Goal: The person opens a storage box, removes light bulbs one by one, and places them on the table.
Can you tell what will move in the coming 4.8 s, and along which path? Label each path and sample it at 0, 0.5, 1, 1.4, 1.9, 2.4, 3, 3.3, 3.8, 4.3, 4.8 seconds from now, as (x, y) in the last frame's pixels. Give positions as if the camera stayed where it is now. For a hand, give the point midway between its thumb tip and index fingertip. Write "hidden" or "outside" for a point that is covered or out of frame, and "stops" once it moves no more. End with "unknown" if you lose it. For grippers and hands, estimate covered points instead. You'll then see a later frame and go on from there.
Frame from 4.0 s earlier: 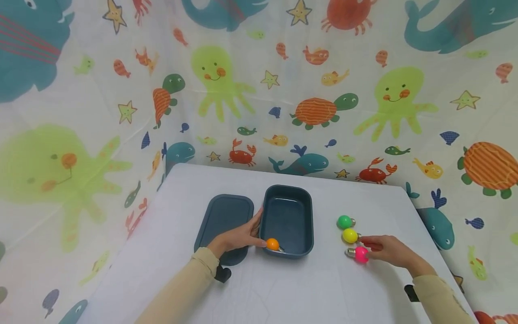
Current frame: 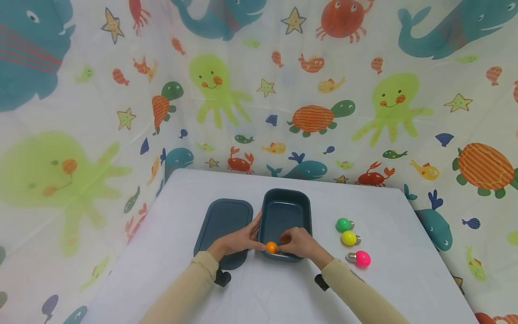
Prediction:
orange light bulb: (272, 248) (272, 248) (273, 248) (273, 246) (275, 238) (286, 231) (302, 227) (311, 229) (324, 236) (342, 257) (351, 276)
right hand: (273, 247) (274, 251) (273, 253) (274, 252) (278, 242) (289, 235) (305, 231) (315, 234) (328, 241) (346, 263) (356, 282)

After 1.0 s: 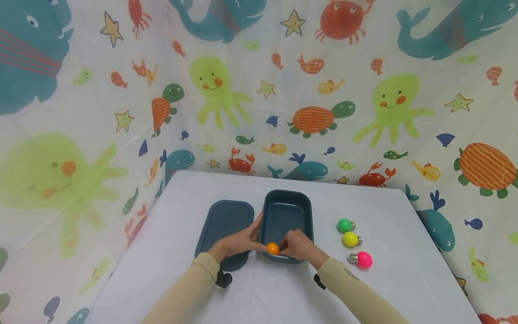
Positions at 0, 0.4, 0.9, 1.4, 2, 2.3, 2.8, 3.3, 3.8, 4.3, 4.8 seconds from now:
orange light bulb: (274, 249) (274, 247) (276, 239) (287, 232) (303, 228) (312, 230) (325, 236) (343, 258) (352, 277) (351, 286) (353, 287)
right hand: (274, 254) (275, 253) (279, 243) (290, 236) (306, 232) (316, 235) (329, 241) (348, 263) (357, 283) (356, 291) (356, 293)

